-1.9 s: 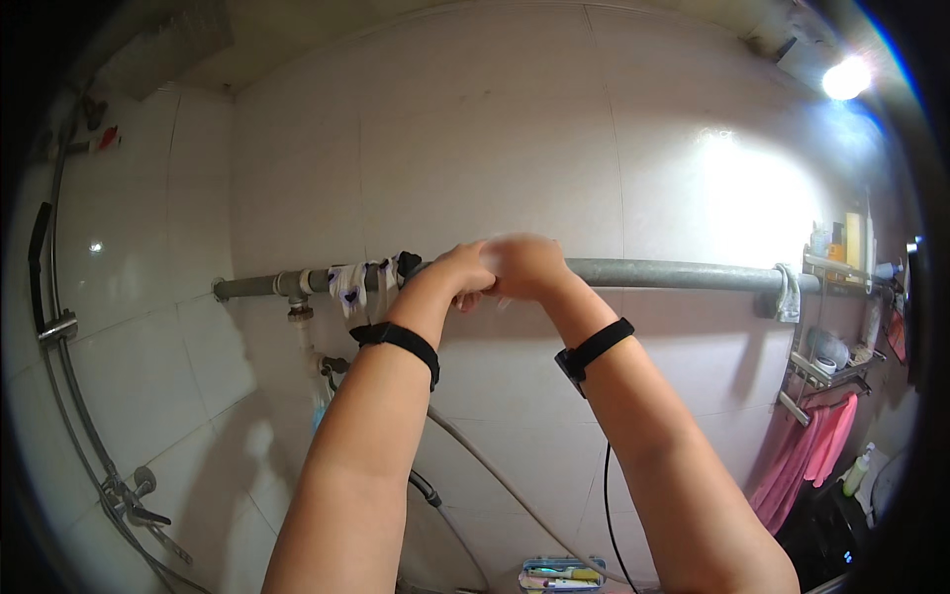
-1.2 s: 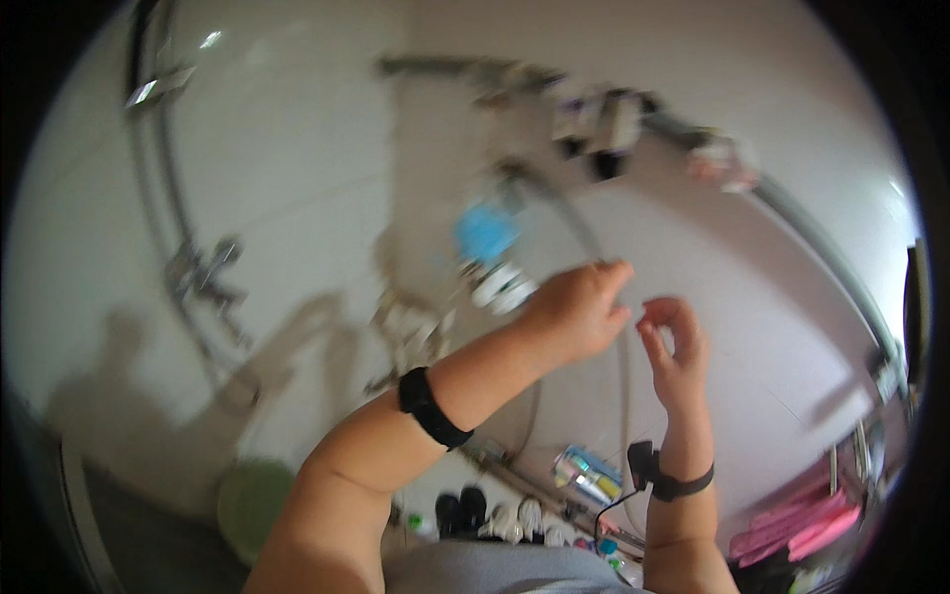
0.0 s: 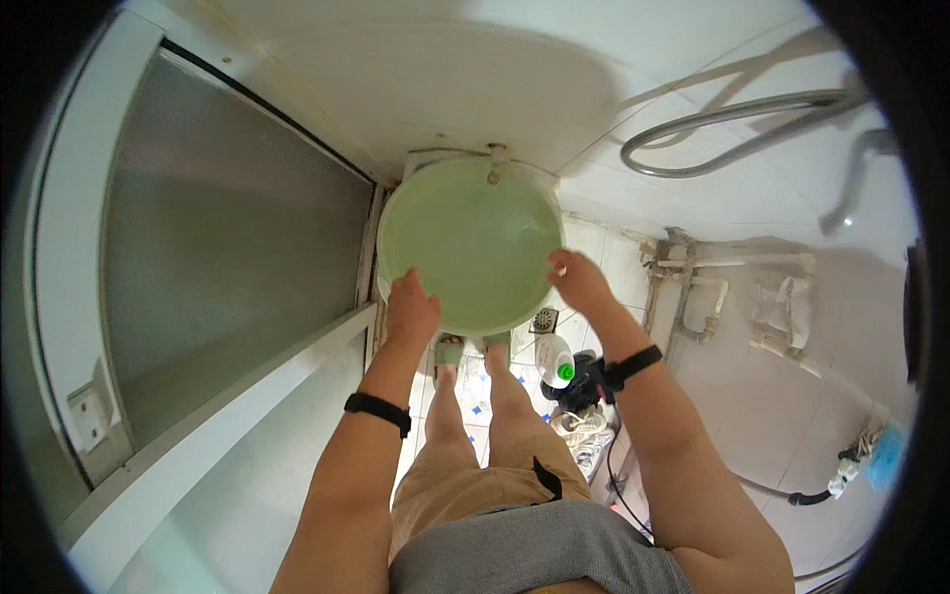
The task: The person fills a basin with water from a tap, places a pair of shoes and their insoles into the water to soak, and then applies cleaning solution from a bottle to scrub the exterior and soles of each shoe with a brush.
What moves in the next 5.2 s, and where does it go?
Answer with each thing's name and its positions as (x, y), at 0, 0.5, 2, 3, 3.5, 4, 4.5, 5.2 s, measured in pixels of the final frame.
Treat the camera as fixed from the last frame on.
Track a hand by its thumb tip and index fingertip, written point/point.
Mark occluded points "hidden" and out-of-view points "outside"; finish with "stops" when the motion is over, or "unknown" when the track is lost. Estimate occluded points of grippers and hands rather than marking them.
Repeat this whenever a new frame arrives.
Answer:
light green plastic basin: (471, 245) (471, 245) (471, 245) (471, 245) (471, 245) (467, 253) (473, 272) (484, 339)
small plastic tap handle: (499, 154) (501, 156) (509, 152) (519, 147) (524, 142) (561, 101) stops
left hand: (435, 299)/(418, 270) (462, 271)/(445, 235) (405, 269)/(396, 240) (409, 268)/(399, 245) (411, 269)/(397, 240) (386, 253)/(376, 240) (378, 255)/(370, 243) (412, 294)/(409, 286)
right hand: (551, 276)/(554, 262) (518, 172)/(516, 149) (513, 163)/(510, 145) (512, 155)/(504, 140) (504, 157)/(506, 144) (554, 266)/(562, 258) (542, 300)/(555, 293) (529, 394)/(535, 394)

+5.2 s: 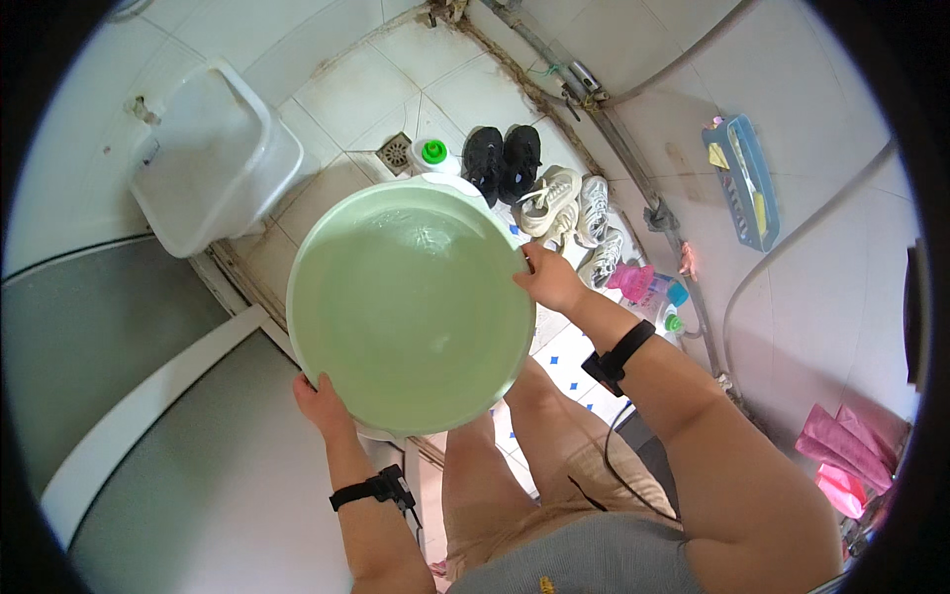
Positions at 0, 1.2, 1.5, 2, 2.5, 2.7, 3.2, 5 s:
light green plastic basin: (411, 306) (460, 254) stops
cream lace-up sneaker: (546, 200) (546, 200) (546, 200) (539, 231) (456, 255) (456, 243) (466, 239) (448, 259)
cream lace-up sneaker: (560, 230) (560, 230) (560, 230) (560, 230) (560, 230) (558, 227) (564, 226) (473, 228)
left hand: (322, 375)/(312, 371) (387, 279)/(379, 281) (481, 239)/(475, 221) (494, 222)/(517, 226) (467, 255)/(442, 232) (476, 262)/(451, 237) (473, 272)/(459, 238) (478, 244)/(464, 220)
right hand: (518, 278)/(522, 261) (529, 255)/(529, 251) (544, 221)/(540, 214) (555, 253)/(555, 243) (534, 233)/(533, 220) (541, 242)/(549, 230) (551, 248)/(558, 230) (491, 260)/(487, 241)

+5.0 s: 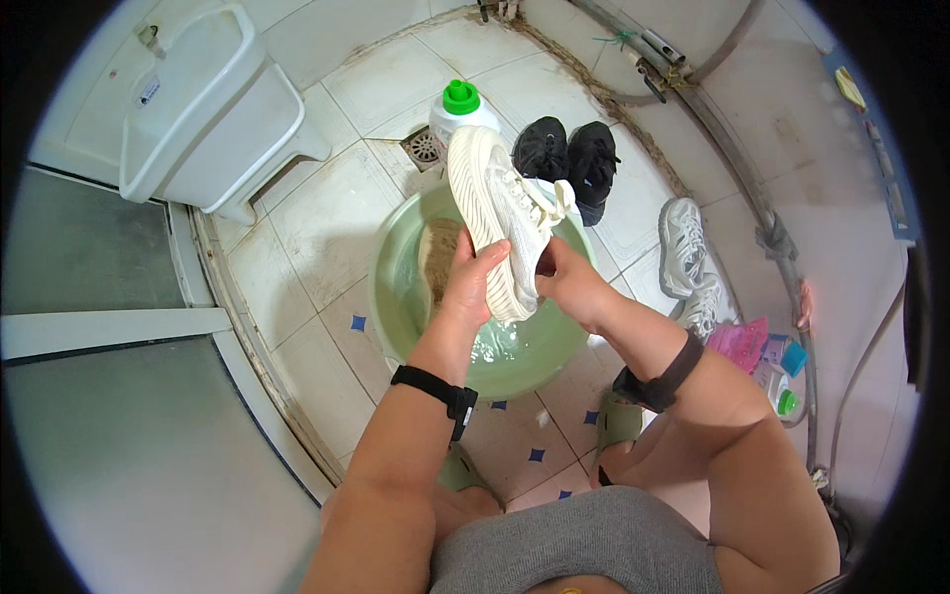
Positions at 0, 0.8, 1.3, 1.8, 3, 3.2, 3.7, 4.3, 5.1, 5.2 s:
cream lace-up sneaker: (503, 221) (511, 214) (516, 218) (519, 218) (529, 267) (532, 272) (532, 284) (513, 270) (511, 297) (511, 297)
gray insole: hidden hidden hidden hidden hidden hidden (519, 309) (531, 300) (532, 283) (535, 285)
left hand: (508, 245)/(492, 213) (519, 239)/(497, 204) (525, 242)/(505, 206) (529, 244)/(505, 205) (506, 237)/(539, 247) (512, 240)/(544, 253) (524, 248)/(548, 263) (501, 241)/(527, 250) (499, 289)/(470, 263) (495, 295)/(475, 273)
right hand: (530, 280)/(527, 253) (536, 279)/(539, 256) (547, 280)/(548, 257) (543, 283)/(551, 254) (539, 305)/(518, 282) (541, 301)/(521, 281) (555, 306)/(532, 285) (602, 273)/(572, 274) (584, 293)/(563, 290) (580, 305)/(557, 302)

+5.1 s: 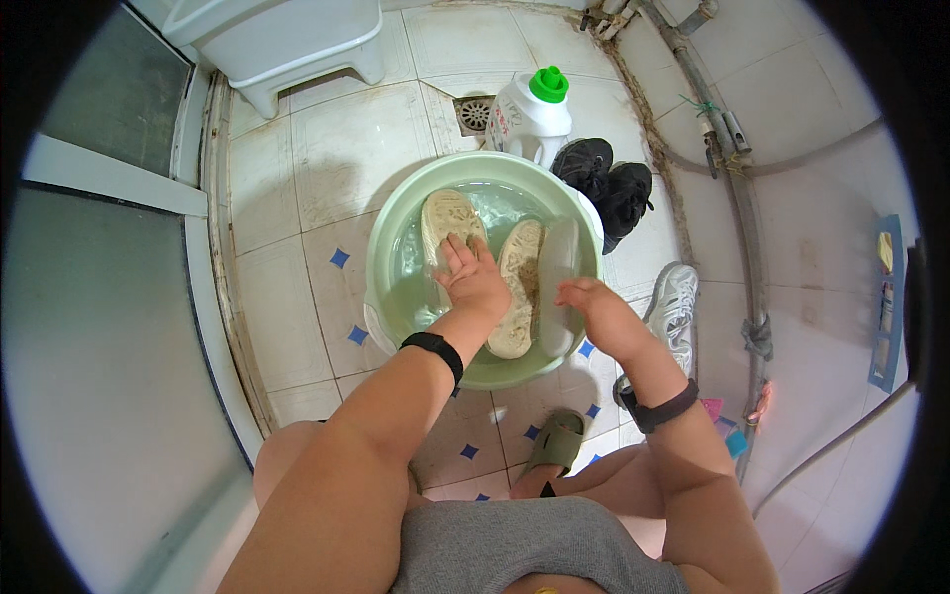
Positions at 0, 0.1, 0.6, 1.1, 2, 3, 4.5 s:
cream lace-up sneaker: (453, 244) (454, 245) (453, 247) (456, 260) (512, 228) (526, 221) (563, 198)
gray insole: (558, 285) (556, 289) (558, 296) (558, 299) (509, 309) stops
left hand: (496, 277)/(479, 241) (489, 282)/(477, 253) (481, 297)/(468, 252) (453, 279)/(429, 222) (487, 276)/(481, 183) (494, 270)/(503, 186) (513, 228)/(534, 150)
right hand: (583, 313)/(565, 303) (573, 323)/(552, 312) (553, 323)/(541, 300) (541, 295)/(532, 274) (503, 278)/(493, 260) (523, 272)/(520, 251) (613, 281)/(607, 271)

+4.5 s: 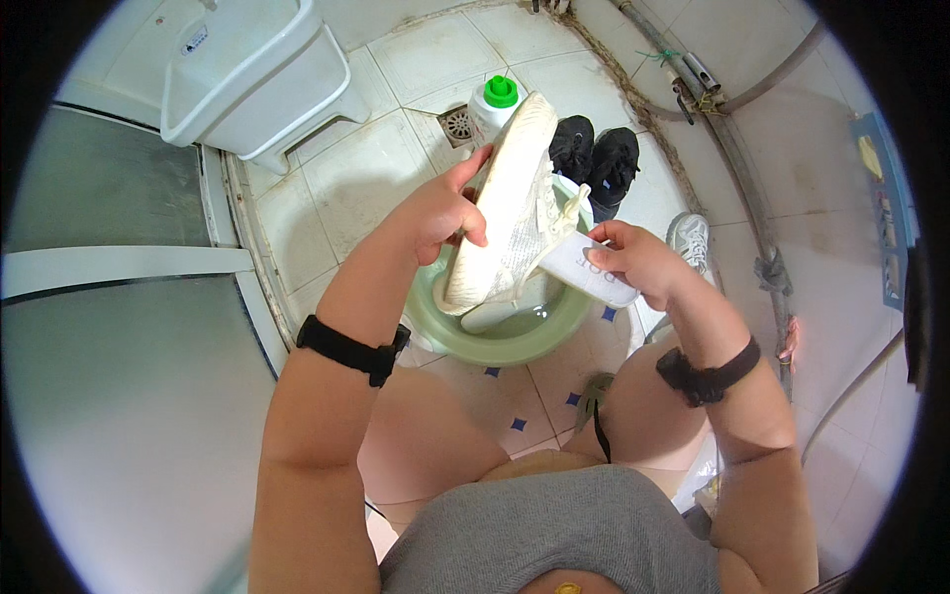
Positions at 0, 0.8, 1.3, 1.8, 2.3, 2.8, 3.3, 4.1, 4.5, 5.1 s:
cream lace-up sneaker: (506, 208) (488, 248) (472, 232) (471, 243) (472, 245) (461, 237) (446, 232) (469, 242) stops
cream lace-up sneaker: (517, 278) (517, 278) (517, 278) (506, 280) (504, 273) (491, 278) (490, 281) (527, 286) (516, 280) (518, 276)
white insole with lettering: (585, 267) (549, 269) (529, 225) (527, 236) stops
left hand: (476, 241)/(491, 164) (472, 276)/(463, 220) (473, 272)/(479, 230) (466, 286)/(472, 248) (471, 288)/(470, 250) (466, 278)/(461, 235) (455, 268)/(451, 224) (469, 279)/(476, 239) stops
right hand: (582, 257)/(580, 248) (571, 272)/(569, 266) (553, 263)/(546, 237) (519, 313)/(504, 284) (516, 310)/(505, 289) (512, 297)/(504, 254) (525, 300)/(502, 251) (548, 293)/(523, 258) (535, 292)/(513, 255) (536, 287)/(510, 253)

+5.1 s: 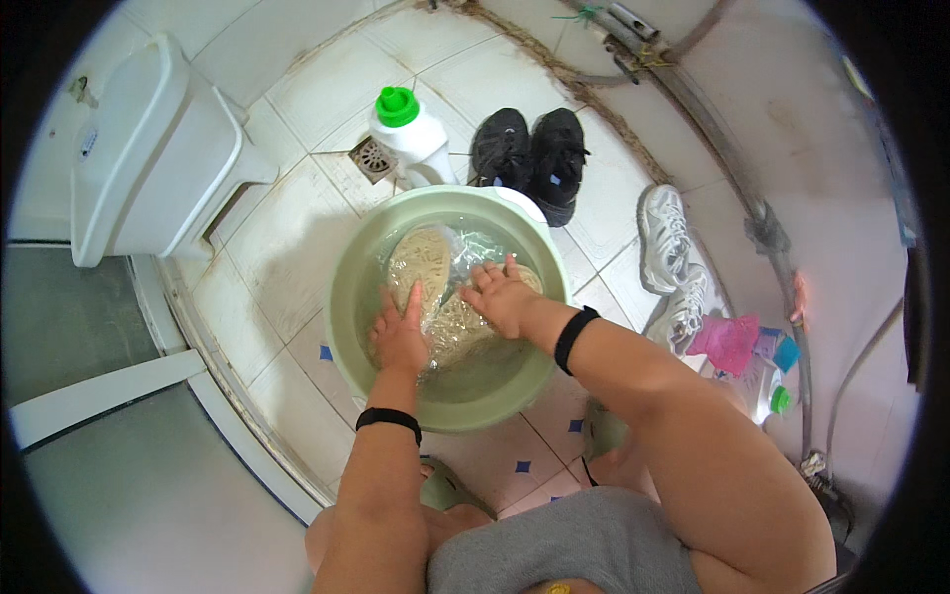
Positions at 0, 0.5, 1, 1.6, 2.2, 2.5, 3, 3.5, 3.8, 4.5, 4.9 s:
light green plastic basin: (448, 307) (448, 307) (448, 307) (448, 307) (448, 307) (448, 307) (446, 308) (408, 301) (364, 295) (351, 296) (351, 296)
cream lace-up sneaker: (416, 281) (396, 264) (378, 255) (387, 275) (497, 279) (580, 301) (592, 331) (551, 332) (497, 324) (484, 337) (488, 329)
cream lace-up sneaker: (477, 315) (488, 312) (500, 305) (512, 303) (640, 291) (678, 289) (654, 310) (613, 305) (564, 295) (604, 353) (550, 315)
left hand: (424, 337)/(417, 286) (406, 320)/(379, 255) (394, 314)/(356, 243) (398, 308)/(364, 254) (447, 286)/(489, 276) (544, 303)/(568, 299) (587, 342)/(583, 321) (543, 347)/(532, 318) (490, 338)/(481, 307) (470, 342)/(474, 335) (493, 342)/(472, 324)
right hand: (501, 319)/(463, 288) (526, 314)/(478, 286) (553, 308)/(506, 277) (574, 319)/(530, 260) (691, 297)/(657, 288) (721, 283)/(691, 292) (682, 290)/(658, 310) (637, 284)/(614, 310) (585, 270)/(566, 300) (613, 309)/(623, 335) (577, 289)/(576, 281)

